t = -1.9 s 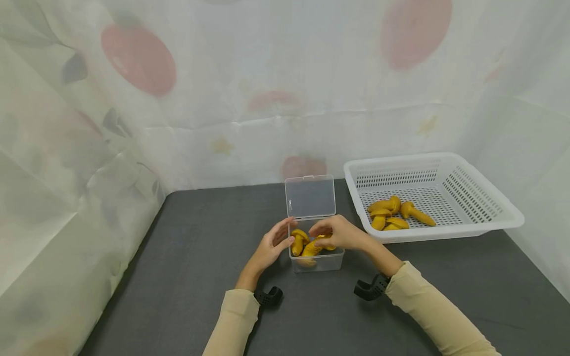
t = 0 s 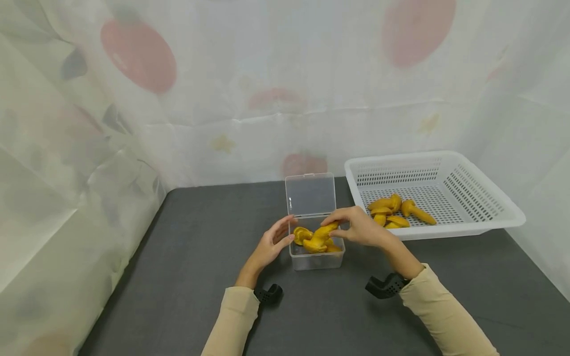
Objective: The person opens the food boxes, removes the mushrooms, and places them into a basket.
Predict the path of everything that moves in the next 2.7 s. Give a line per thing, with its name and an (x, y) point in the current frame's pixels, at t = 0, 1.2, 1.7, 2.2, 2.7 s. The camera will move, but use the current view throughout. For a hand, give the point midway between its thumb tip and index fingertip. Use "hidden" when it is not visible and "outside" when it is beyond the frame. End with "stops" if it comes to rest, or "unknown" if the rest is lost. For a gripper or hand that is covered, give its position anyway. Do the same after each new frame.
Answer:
yellow mushroom: (321, 236) (330, 221) (346, 209) (373, 193) (384, 185)
right hand: (319, 232) (334, 217) (352, 206) (380, 190) (390, 183)

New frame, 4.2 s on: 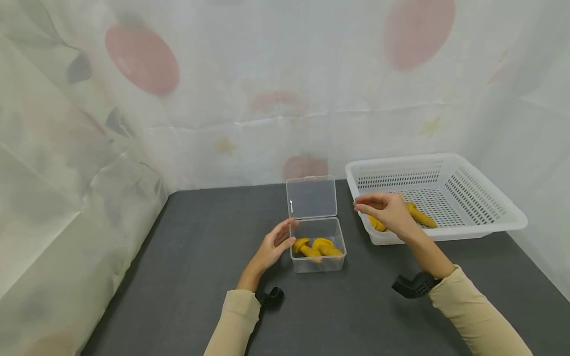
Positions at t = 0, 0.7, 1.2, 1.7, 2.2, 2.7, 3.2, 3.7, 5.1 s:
yellow mushroom: (306, 249) (306, 249) (306, 249) (306, 249) (305, 250) (305, 248) (306, 244) (309, 238) (346, 215)
right hand: (351, 205) (324, 221) (306, 235) (297, 243) (300, 252) (302, 252) (303, 245) (306, 239) (346, 215)

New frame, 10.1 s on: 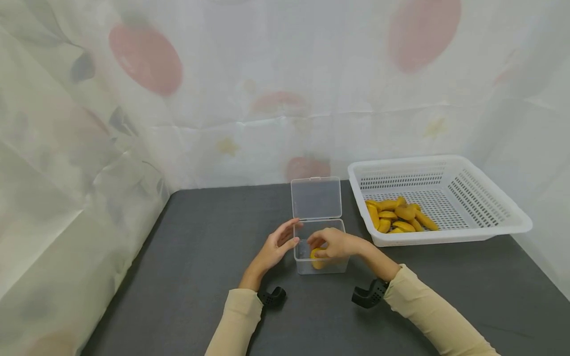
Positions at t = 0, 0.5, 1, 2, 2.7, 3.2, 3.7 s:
yellow mushroom: (322, 257) (321, 258) (319, 255) (322, 244) (330, 232) (345, 216) (363, 203)
right hand: (304, 250) (310, 257) (309, 255) (307, 233) (320, 218) (338, 203) (358, 192)

